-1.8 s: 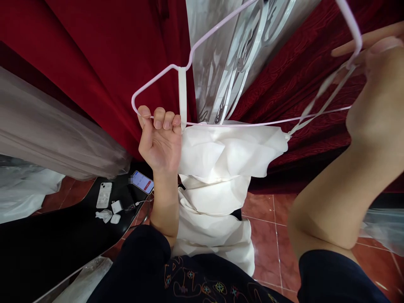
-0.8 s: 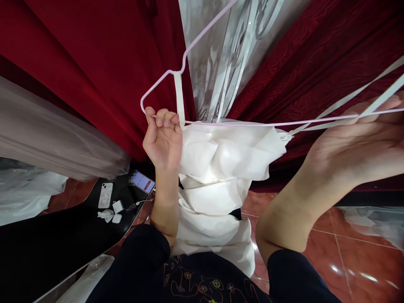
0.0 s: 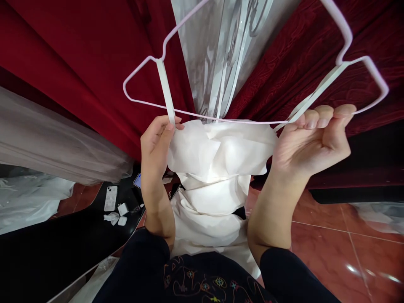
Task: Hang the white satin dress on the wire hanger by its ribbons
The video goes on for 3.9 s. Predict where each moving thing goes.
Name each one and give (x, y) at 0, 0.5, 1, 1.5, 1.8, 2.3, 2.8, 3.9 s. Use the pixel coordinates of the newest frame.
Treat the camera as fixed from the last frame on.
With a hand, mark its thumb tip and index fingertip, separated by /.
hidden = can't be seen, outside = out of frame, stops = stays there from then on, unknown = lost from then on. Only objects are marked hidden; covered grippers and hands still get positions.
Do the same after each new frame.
pink wire hanger: (246, 121) (241, 123) (224, 128) (238, 124) (237, 128) (245, 127) (252, 133) (249, 130)
left hand: (171, 121)/(182, 123) (91, 93)/(103, 71) (123, 115)/(142, 119) (138, 118)/(157, 130) (138, 120)/(155, 136) (141, 121)/(160, 134) (148, 122)/(164, 136) (180, 109)/(164, 73)
right hand: (334, 119)/(337, 122) (335, 115)/(341, 118) (317, 115)/(327, 116) (301, 117)/(293, 119) (306, 115)/(302, 118) outside (373, 109)/(358, 114) (348, 110)/(336, 119)

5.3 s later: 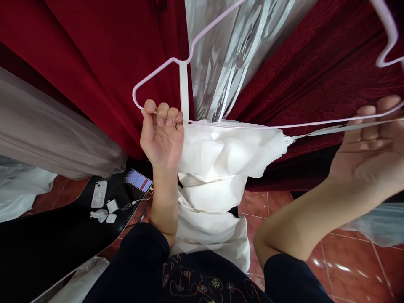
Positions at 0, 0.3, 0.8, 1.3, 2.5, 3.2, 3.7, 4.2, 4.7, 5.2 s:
pink wire hanger: (262, 127) (260, 128) (265, 126) (270, 127) (253, 128) (252, 126) (248, 120) (248, 120) (252, 119) (259, 123)
left hand: (145, 110)/(152, 114) (141, 106)/(148, 113) (151, 110)/(157, 116) (157, 112)/(161, 118) (88, 50)/(136, 38) (136, 101)/(160, 112) (140, 103)/(163, 116) (146, 102)/(165, 114) (147, 103)/(167, 116) (153, 103)/(170, 110)

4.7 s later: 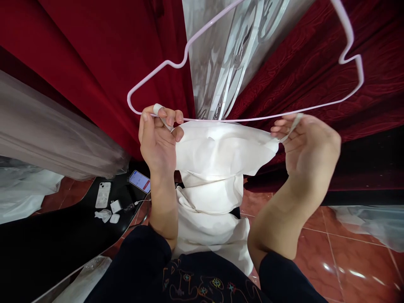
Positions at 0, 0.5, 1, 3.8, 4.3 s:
pink wire hanger: (246, 120) (255, 124) (253, 127) (254, 123) (257, 126)
left hand: (144, 107)/(163, 118) (150, 106)/(167, 112) (160, 104)/(143, 74) (145, 111)/(153, 117) (151, 112)/(159, 114)
right hand: (304, 118)/(286, 117) (345, 115)/(337, 115) (337, 116)/(330, 120) (359, 106)/(321, 108) (378, 100)/(328, 123)

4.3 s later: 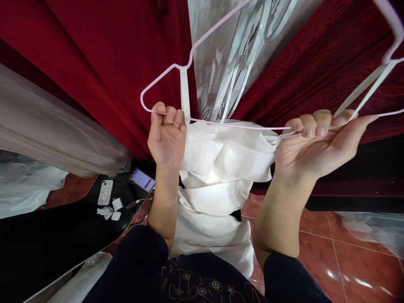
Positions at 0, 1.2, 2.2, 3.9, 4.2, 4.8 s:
pink wire hanger: (262, 128) (256, 125) (248, 125) (256, 126) (258, 125) (266, 129)
left hand: (155, 112)/(162, 114) (126, 101)/(146, 97) (122, 111)/(156, 130) (125, 114)/(155, 129) (130, 112)/(155, 128) (141, 108)/(159, 124)
right hand: (393, 104)/(337, 128) (363, 109)/(318, 128) (309, 117)/(305, 123) (358, 102)/(352, 97) unknown

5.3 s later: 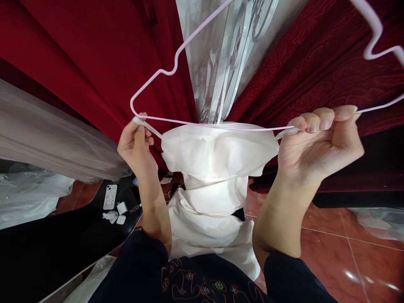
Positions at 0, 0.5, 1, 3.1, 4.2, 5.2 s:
pink wire hanger: (259, 130) (257, 128) (256, 127) (250, 124) (254, 122) (245, 123)
left hand: (140, 125)/(141, 116) (164, 95)/(165, 73) (148, 97)/(146, 76) (135, 115)/(157, 124) (179, 123)/(188, 120) (130, 115)/(145, 112)
right hand: (355, 115)/(343, 120) (360, 115)/(346, 117) (356, 116)/(340, 119) (302, 130)/(376, 105) (335, 116)/(342, 115) (335, 113)/(342, 108)

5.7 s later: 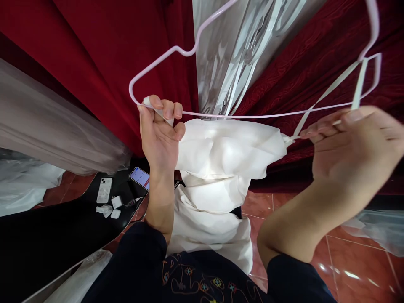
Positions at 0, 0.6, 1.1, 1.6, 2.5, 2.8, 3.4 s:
pink wire hanger: (252, 117) (261, 117) (273, 121) (266, 128) (266, 124) (270, 124) (253, 120)
left hand: (139, 98)/(159, 109) (140, 98)/(163, 109) (159, 107)/(171, 106) (149, 103)/(151, 90) (188, 88)/(192, 52) (186, 87)/(204, 78) (127, 87)/(150, 86)
right hand: (343, 120)/(339, 123) (340, 116)/(325, 107) (391, 112)/(399, 107) (365, 113)/(374, 114) (344, 116)/(345, 118) (351, 116)/(351, 118) (328, 115)/(327, 119)

